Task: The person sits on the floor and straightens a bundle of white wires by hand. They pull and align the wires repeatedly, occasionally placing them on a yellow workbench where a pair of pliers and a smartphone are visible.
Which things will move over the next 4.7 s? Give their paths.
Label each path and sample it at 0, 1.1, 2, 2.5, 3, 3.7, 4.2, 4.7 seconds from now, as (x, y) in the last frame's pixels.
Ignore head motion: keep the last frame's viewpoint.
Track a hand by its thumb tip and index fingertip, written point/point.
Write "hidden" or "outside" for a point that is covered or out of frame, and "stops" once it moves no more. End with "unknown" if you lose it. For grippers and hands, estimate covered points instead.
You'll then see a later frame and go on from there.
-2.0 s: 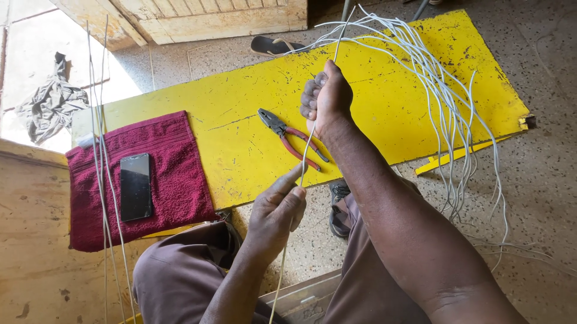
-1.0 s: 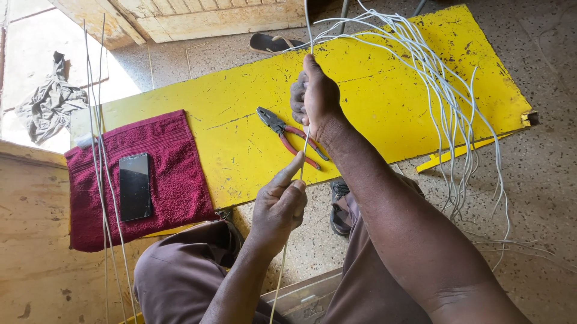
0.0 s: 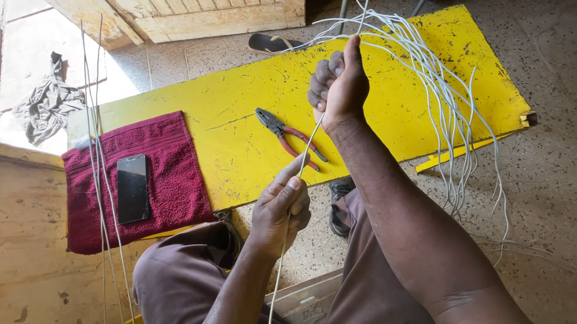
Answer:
single white wire: (304, 159) (311, 161) (306, 160) (302, 158) (299, 154) (296, 155) (318, 162) (320, 160)
left hand: (299, 182)/(306, 155) (310, 198)/(304, 167) (306, 184)/(311, 158) (295, 167)/(317, 159) (296, 146)/(299, 182) (293, 158)/(297, 170) (312, 166)/(331, 163) (313, 168)/(326, 165)
right hand: (358, 36)/(339, 72) (360, 34)/(344, 69) (324, 47)/(318, 81) (314, 47)/(313, 81) (300, 51)/(302, 89) (348, 51)/(327, 69) (357, 41)/(348, 72) (362, 31)/(347, 70)

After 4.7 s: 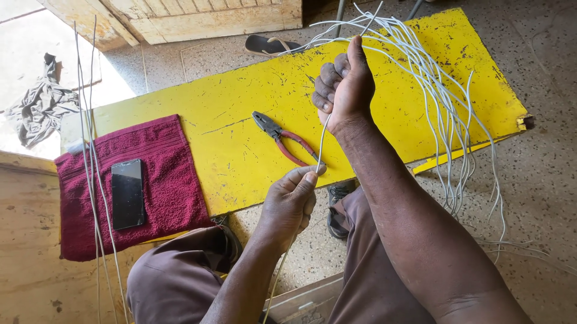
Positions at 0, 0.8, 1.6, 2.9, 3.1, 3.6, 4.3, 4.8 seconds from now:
single white wire: (318, 165) (309, 172) (304, 172) (298, 174) (302, 178) (300, 175) (308, 176) (312, 176)
left hand: (312, 173)/(325, 170) (311, 178)/(316, 153) (296, 165)/(317, 167) (291, 162)/(305, 177) (299, 168)/(310, 181) (297, 158)/(305, 191) (304, 161)/(323, 189) (321, 175)/(332, 157)
right hand: (361, 35)/(345, 74) (332, 59)/(329, 80) (298, 57)/(300, 89) (305, 61)/(299, 85) (325, 56)/(308, 65) (324, 41)/(310, 72) (316, 44)/(316, 76) (336, 40)/(330, 75)

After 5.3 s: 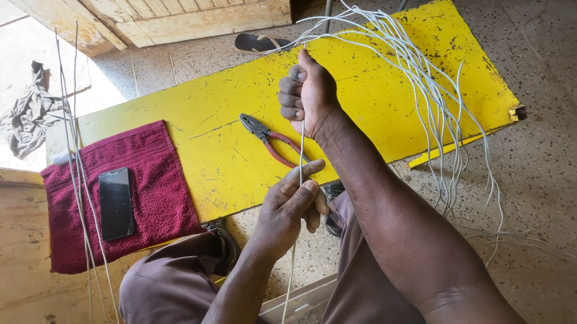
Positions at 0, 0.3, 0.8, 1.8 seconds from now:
left hand: (312, 182)/(324, 166) (314, 184)/(327, 168) (288, 168)/(312, 171) (299, 178)/(320, 168)
right hand: (304, 49)/(304, 77) (296, 57)/(298, 83) (330, 43)/(317, 69) (336, 42)/(328, 71)

